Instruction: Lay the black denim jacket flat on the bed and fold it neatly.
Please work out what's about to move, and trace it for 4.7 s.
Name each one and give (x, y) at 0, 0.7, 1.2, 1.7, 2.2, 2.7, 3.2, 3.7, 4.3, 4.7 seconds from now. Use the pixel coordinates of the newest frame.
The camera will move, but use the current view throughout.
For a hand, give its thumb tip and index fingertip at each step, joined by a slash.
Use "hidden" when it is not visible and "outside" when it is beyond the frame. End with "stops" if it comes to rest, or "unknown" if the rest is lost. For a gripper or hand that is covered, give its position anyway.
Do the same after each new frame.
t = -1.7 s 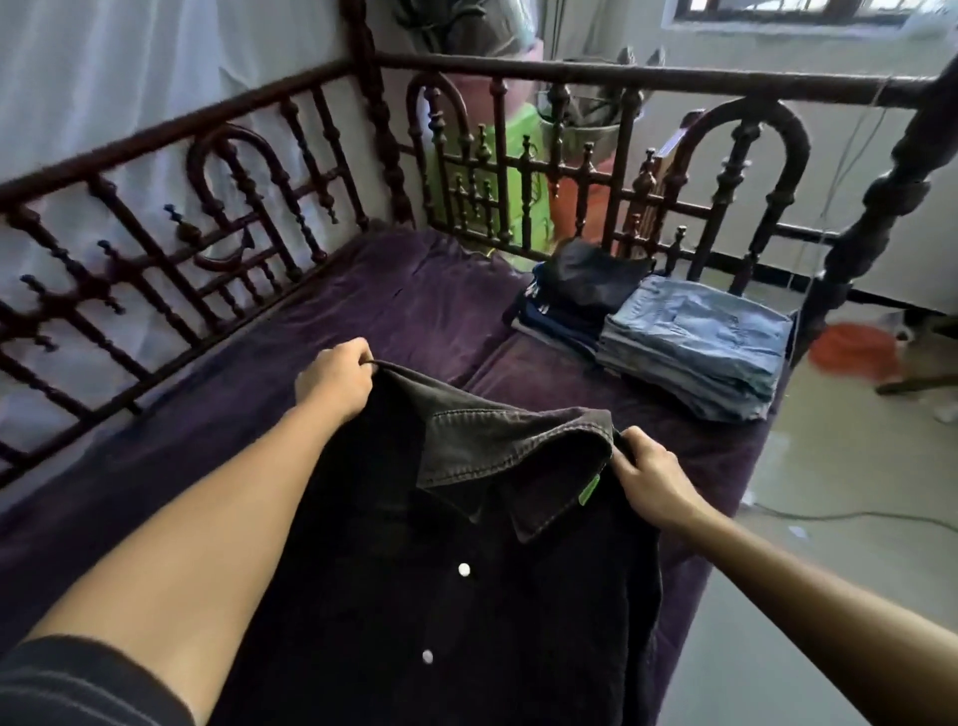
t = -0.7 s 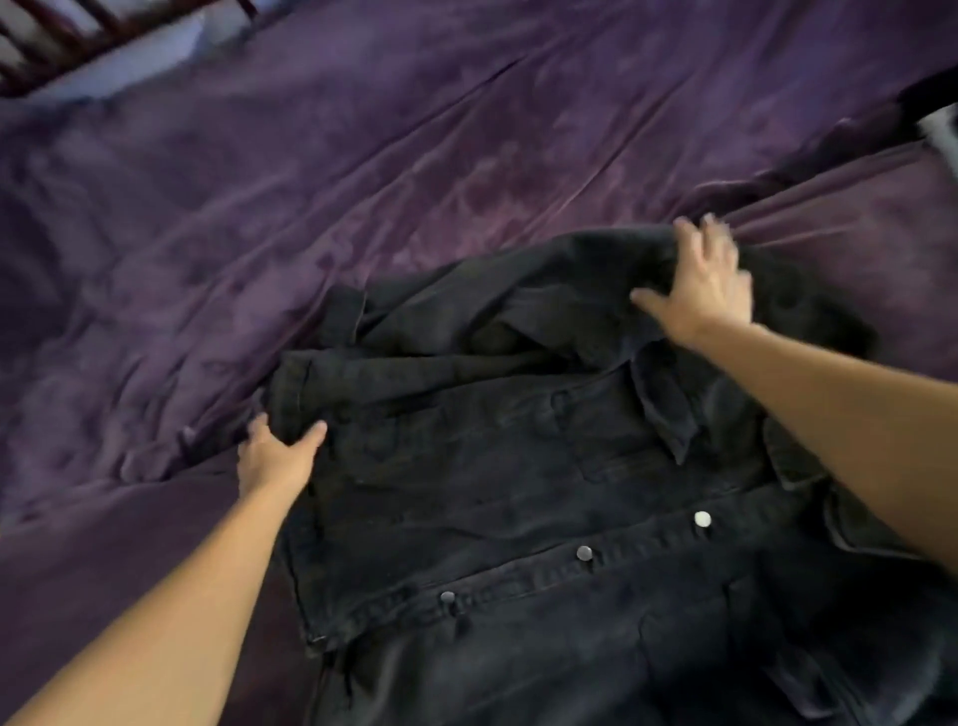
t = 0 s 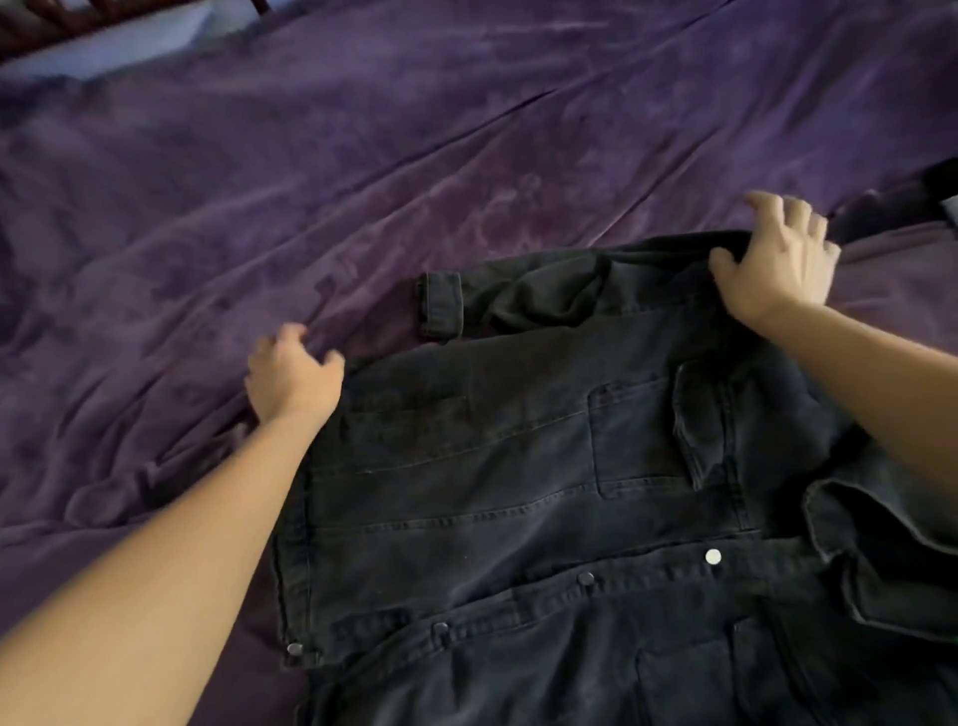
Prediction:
black denim jacket: (591, 516) (601, 506) (611, 567) (611, 596) (633, 708) outside outside outside (613, 611) (611, 589)
left hand: (338, 351)/(301, 335) (417, 182)/(382, 163) outside/(536, 684) outside outside outside outside outside outside outside
right hand: (715, 253)/(750, 203) (645, 426)/(671, 355) (842, 596)/(844, 526) outside outside outside outside outside (885, 663)/(855, 644) (914, 611)/(903, 586)

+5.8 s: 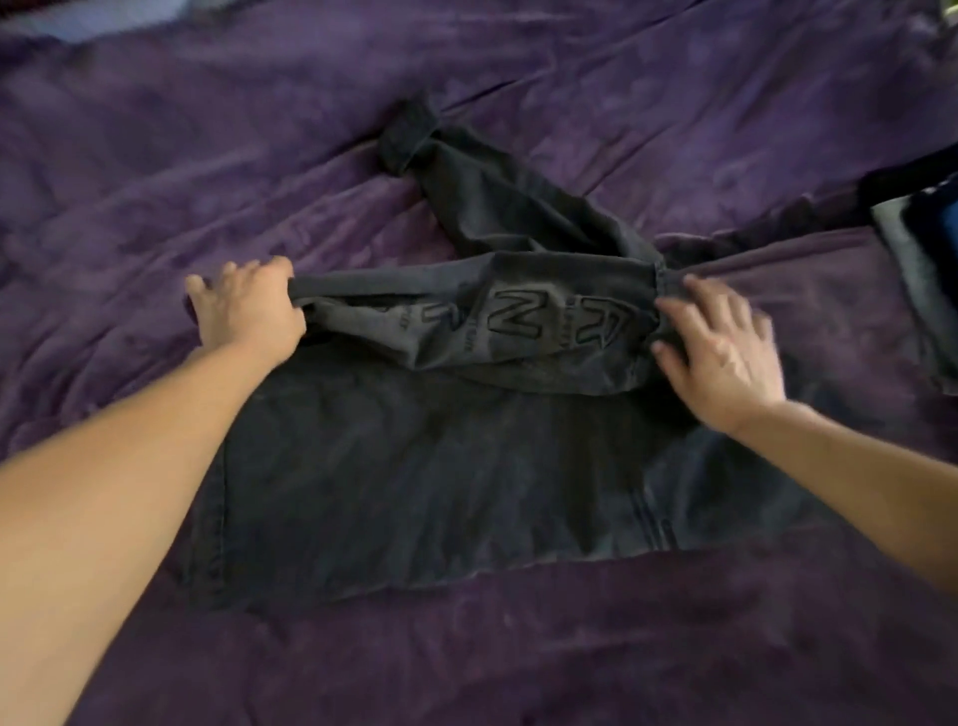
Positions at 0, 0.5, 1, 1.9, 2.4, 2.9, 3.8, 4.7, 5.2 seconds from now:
black denim jacket: (494, 419) (505, 391) (544, 388) (515, 449) (489, 460) (484, 446) (502, 449) (423, 456) (408, 440)
left hand: (287, 306)/(280, 286) (405, 80)/(370, 20) (460, 176)/(450, 182) (319, 449)/(323, 444) (326, 376)/(325, 361) (360, 508)/(323, 471) (567, 489)/(593, 456) (453, 530)/(438, 539) (466, 504)/(460, 457)
right hand: (661, 346)/(668, 303) (643, 333)/(674, 291) (623, 292)/(661, 271) (594, 474)/(593, 458) (456, 374)/(450, 369) (456, 541)/(435, 511) (805, 434)/(819, 422) (520, 453)/(537, 384) (559, 446)/(608, 390)

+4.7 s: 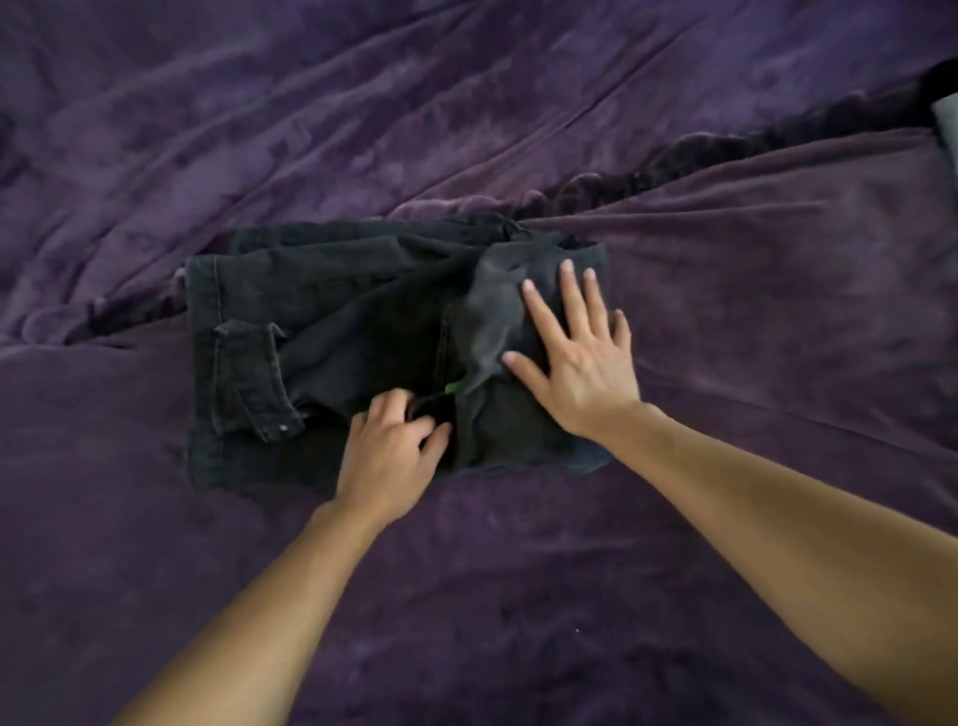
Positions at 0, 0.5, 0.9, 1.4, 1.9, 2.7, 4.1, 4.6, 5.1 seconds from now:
black denim jacket: (412, 352) (399, 340) (422, 335) (247, 328) (266, 340) (303, 377) hidden outside outside
left hand: (439, 430)/(426, 441) (456, 411)/(453, 366) (424, 372)/(427, 337) (29, 422)/(46, 410) (220, 348)/(190, 296) (217, 357)/(205, 335) unknown
right hand: (510, 351)/(533, 282) (552, 347)/(610, 298) (553, 319)/(604, 283) (159, 394)/(193, 323) (309, 340)/(316, 287) (349, 373)/(409, 325) unknown

